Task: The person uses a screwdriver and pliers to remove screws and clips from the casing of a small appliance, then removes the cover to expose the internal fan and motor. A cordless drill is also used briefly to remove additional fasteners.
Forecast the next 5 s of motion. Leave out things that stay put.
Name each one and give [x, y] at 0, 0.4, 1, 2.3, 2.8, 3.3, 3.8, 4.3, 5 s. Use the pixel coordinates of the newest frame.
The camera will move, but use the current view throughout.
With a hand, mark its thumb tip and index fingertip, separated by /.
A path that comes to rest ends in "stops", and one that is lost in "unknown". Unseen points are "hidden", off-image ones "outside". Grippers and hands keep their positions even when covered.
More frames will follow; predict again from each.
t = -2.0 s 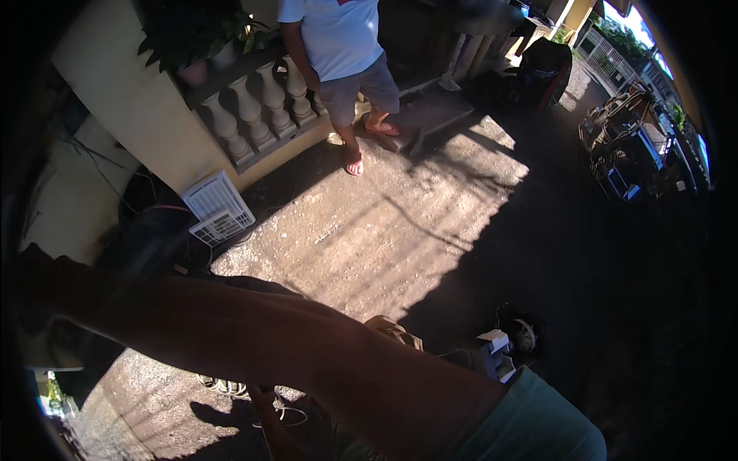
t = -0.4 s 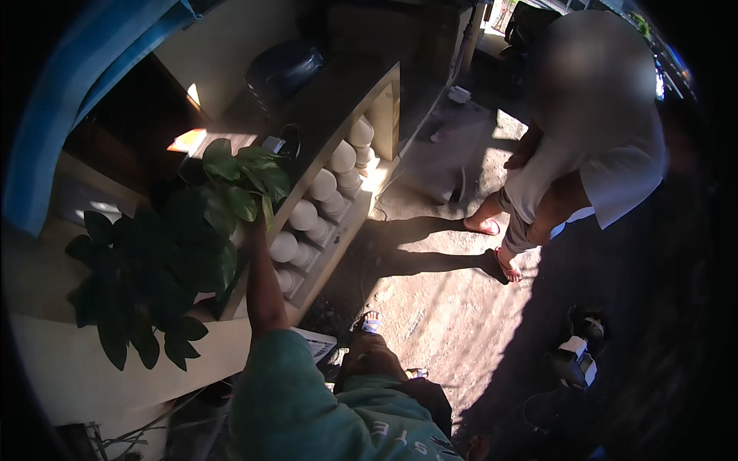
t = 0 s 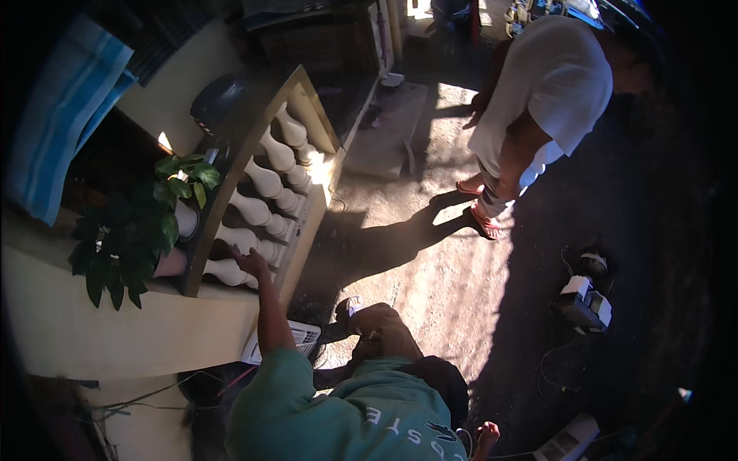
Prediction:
left hand: [251, 248]/[234, 244] [512, 299]/[506, 304] [603, 360]/[595, 368] [556, 300]/[555, 303] [559, 289]/[557, 293] [560, 279]/[554, 282] [568, 330]/[567, 331] [563, 395]/[563, 393] [561, 317]/[563, 316]
right hand: [485, 423]/[486, 422] [571, 361]/[583, 353] [615, 376]/[615, 365] [596, 346]/[591, 343] [594, 346]/[589, 343] [587, 341]/[581, 341] [573, 349]/[569, 351] [568, 346]/[565, 346] [568, 325]/[572, 325]

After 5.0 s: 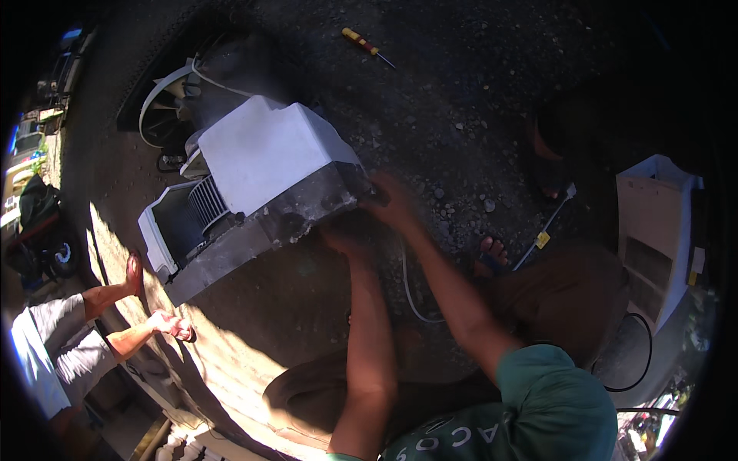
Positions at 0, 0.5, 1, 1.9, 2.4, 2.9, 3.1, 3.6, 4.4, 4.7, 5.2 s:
left hand: [331, 219]/[336, 205] [329, 199]/[337, 188] [340, 197]/[332, 201] [296, 228]/[297, 226] [243, 252]/[248, 252] [243, 248]/[244, 249] [244, 249]/[243, 247] [256, 249]/[253, 250] [256, 256]/[257, 256] [247, 258]/[242, 256] [262, 264]/[258, 259]
right hand: [361, 203]/[371, 179] [354, 194]/[365, 180] [358, 192]/[372, 180] [367, 187]/[376, 163] [377, 177]/[382, 158] [386, 172]/[392, 151] [385, 172]/[392, 152] [380, 188]/[388, 177] [265, 254]/[264, 250] [259, 248]/[261, 245] [256, 253]/[257, 256]

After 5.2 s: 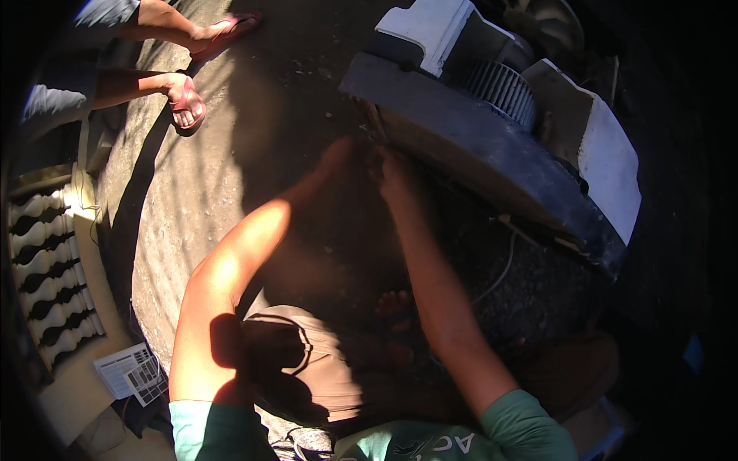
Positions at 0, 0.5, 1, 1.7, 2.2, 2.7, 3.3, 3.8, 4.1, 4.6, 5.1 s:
left hand: [360, 158]/[357, 149] [379, 145]/[378, 144] [374, 143]/[380, 147] [379, 145]/[379, 151] [377, 148]/[372, 143] [375, 149]/[370, 141] [376, 149]/[372, 142] stops
right hand: [379, 147]/[373, 149] [382, 156]/[384, 152] [379, 156]/[379, 154] [383, 150]/[384, 148] [382, 157]/[383, 152] [382, 155]/[383, 152] [380, 152]/[383, 151] [386, 156]/[384, 149] [382, 156]/[379, 150] [390, 156]/[395, 152] [389, 152]/[385, 150]

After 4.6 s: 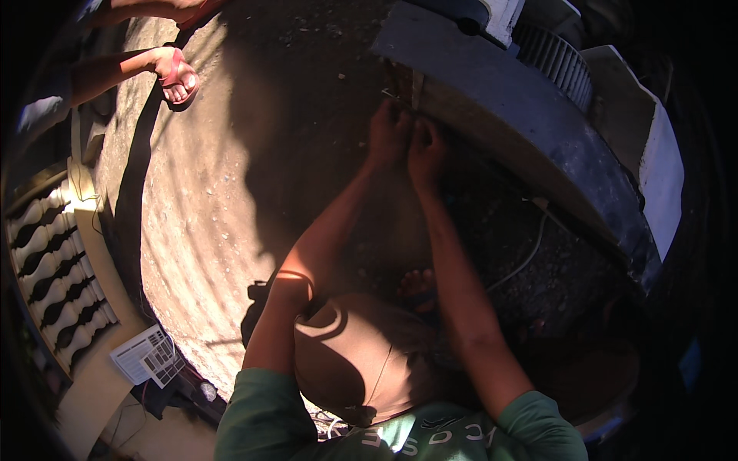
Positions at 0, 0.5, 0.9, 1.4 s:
left hand: [406, 114]/[402, 109] [400, 113]/[399, 108] [390, 110]/[386, 91] [397, 105]/[404, 102]
right hand: [416, 124]/[420, 119] [414, 119]/[408, 116] [404, 123]/[403, 122] [416, 122]/[415, 123]

